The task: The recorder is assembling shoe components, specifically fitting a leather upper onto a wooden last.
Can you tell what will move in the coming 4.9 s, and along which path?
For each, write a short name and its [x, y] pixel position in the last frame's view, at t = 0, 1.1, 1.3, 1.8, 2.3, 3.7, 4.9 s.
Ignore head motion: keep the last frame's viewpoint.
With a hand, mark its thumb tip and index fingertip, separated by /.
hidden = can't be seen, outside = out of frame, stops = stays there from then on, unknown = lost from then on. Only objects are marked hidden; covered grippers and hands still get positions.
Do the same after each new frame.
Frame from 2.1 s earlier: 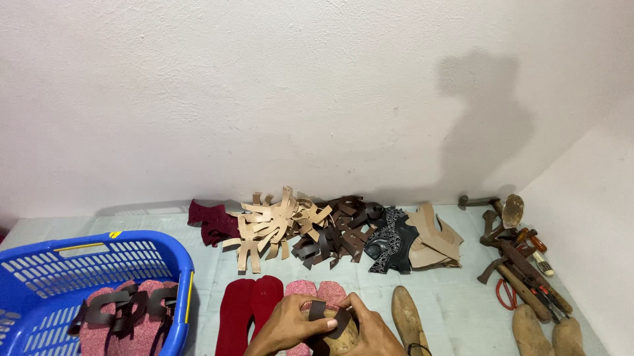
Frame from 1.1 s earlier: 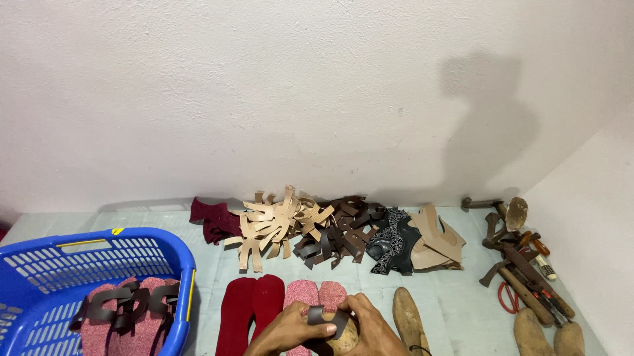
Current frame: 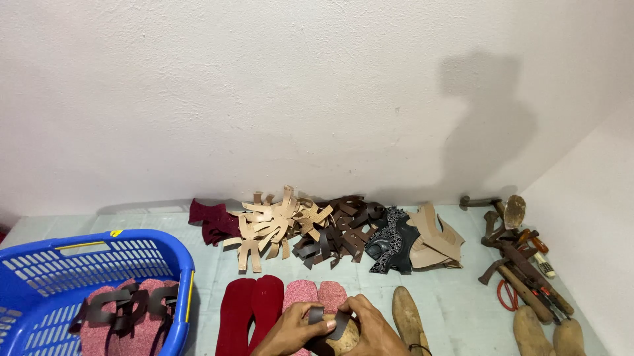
wooden shoe last: [343, 338] [347, 331] [351, 303] [353, 275] stops
dark brown H-shaped leather upper: [328, 321] [325, 322] [316, 313] [317, 313] [315, 316] [316, 321] [322, 316]
left hand: [331, 322]/[323, 313] [330, 319]/[328, 323] [317, 298]/[321, 303] [307, 286]/[316, 287] [303, 287]/[320, 287] [308, 292]/[322, 302] [312, 291]/[322, 291]
right hand: [332, 348]/[342, 313] [343, 352]/[341, 303] [352, 323]/[356, 288] [343, 329]/[347, 323] [349, 322]/[351, 320] [348, 317]/[341, 314] [350, 312]/[354, 292]

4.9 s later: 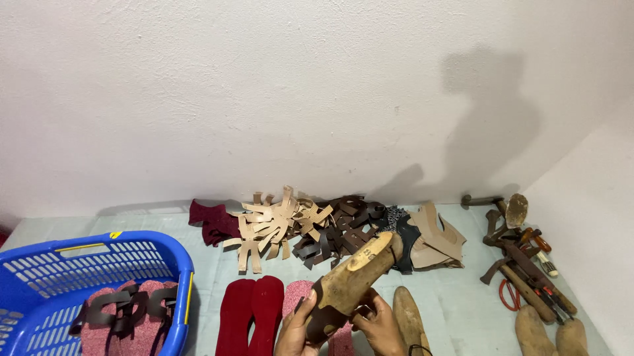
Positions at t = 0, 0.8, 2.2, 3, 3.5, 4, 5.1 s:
wooden shoe last: [355, 278] [338, 320] outside outside [456, 324] [436, 320] [434, 309]
dark brown H-shaped leather upper: [322, 317] [286, 329] [306, 348] [349, 347] [365, 348] outside outside
pink speckled insole: hidden hidden hidden [377, 335] outside outside outside
left hand: [311, 292]/[321, 292] [288, 320]/[294, 316] [311, 348]/[313, 347] [356, 338]/[354, 340] [371, 342]/[370, 346] outside outside
right hand: [350, 312]/[354, 292] [382, 307]/[368, 299] outside/[357, 338] outside/[424, 351] [457, 345]/[468, 334] [438, 341]/[452, 333] outside

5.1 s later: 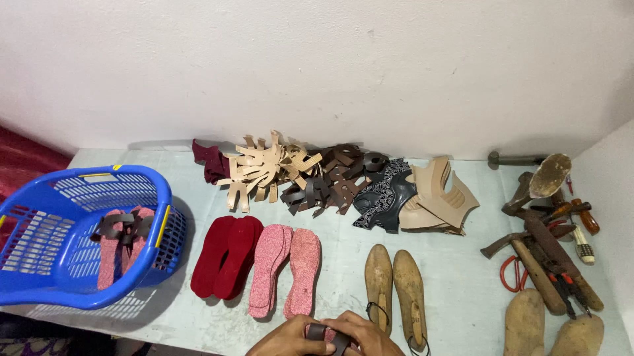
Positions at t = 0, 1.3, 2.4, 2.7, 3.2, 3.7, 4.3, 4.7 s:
dark brown H-shaped leather upper: [328, 336] outside [107, 285] [104, 277] [81, 235] [108, 216] [137, 224] [108, 228]
pink speckled insole: [332, 343] outside [117, 308] [111, 301] [82, 268] [107, 249] [136, 258] [105, 257]
left hand: [331, 352]/[329, 348] outside [79, 315]/[79, 286] [71, 308]/[74, 279] [31, 237]/[64, 236] [60, 214]/[99, 211] [104, 219]/[136, 226] [79, 223]/[113, 219]
right hand: [338, 350]/[324, 321] outside [110, 300]/[112, 274] [110, 293]/[110, 265] [79, 249]/[90, 223] [105, 226]/[109, 206] [123, 240]/[139, 221] [91, 251]/[108, 219]

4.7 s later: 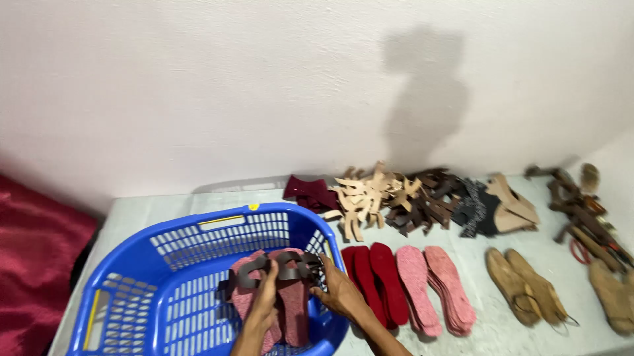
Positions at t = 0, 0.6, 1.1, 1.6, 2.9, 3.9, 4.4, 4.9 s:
wooden shoe last: [510, 285] [510, 285] [510, 285] [510, 285] [510, 285] [522, 273] [505, 274] [503, 274]
pink speckled insole: [417, 288] [417, 288] [417, 288] [418, 285] [436, 295] [493, 280] [488, 277] [480, 278]
left hand: [274, 262]/[272, 259] [324, 294]/[326, 280] [429, 306]/[421, 302] [414, 287]/[411, 293] [434, 304]/[435, 302] [492, 286]/[485, 280] [487, 284]/[481, 281] [480, 283]/[466, 272]
right hand: [314, 289]/[325, 250] [391, 328]/[403, 296] [440, 310]/[444, 292] [432, 286]/[428, 276] [475, 312]/[472, 305] [550, 288]/[548, 278] [524, 284]/[528, 261] [519, 287]/[533, 259]

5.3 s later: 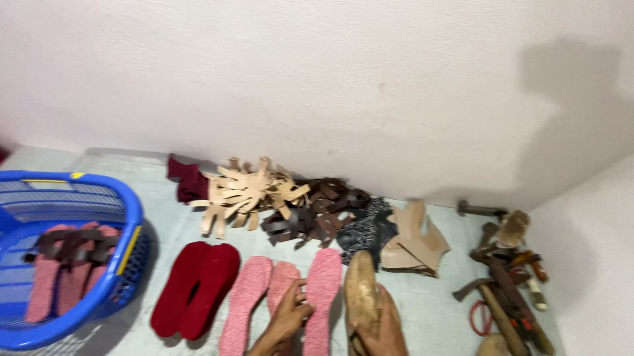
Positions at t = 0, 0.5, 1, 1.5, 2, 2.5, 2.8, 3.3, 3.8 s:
wooden shoe last: [362, 295] [337, 294] [326, 294] [321, 290] [314, 283] [288, 269] [286, 266] [283, 265] [279, 270]
pink speckled insole: [321, 299] [310, 299] [304, 282] [303, 262] [293, 257] [287, 231] [282, 229] [277, 234] [308, 283]
left hand: [313, 308]/[309, 284] [311, 307]/[304, 273] [324, 329]/[300, 273] [329, 336]/[294, 271] [322, 321]/[288, 256] [291, 284]/[251, 236] [280, 275]/[245, 240] [263, 273]/[238, 250] [240, 265]/[253, 244]
right hand: [353, 321]/[381, 285] [329, 327]/[353, 281] [321, 336]/[344, 283] [312, 330]/[339, 281] [307, 330]/[338, 275] [322, 335]/[324, 328] [335, 340]/[319, 331] [333, 328]/[332, 319] [332, 331]/[339, 319]

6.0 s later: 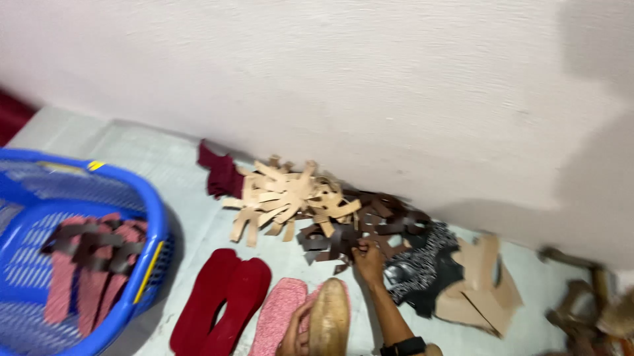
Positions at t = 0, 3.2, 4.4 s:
wooden shoe last: [330, 318] outside outside
pink speckled insole: [315, 300] [386, 347] outside
dark brown H-shaped leather upper: [353, 247] outside outside
left hand: [316, 335]/[312, 306] outside/[334, 351] outside
right hand: [353, 248]/[359, 241] outside outside

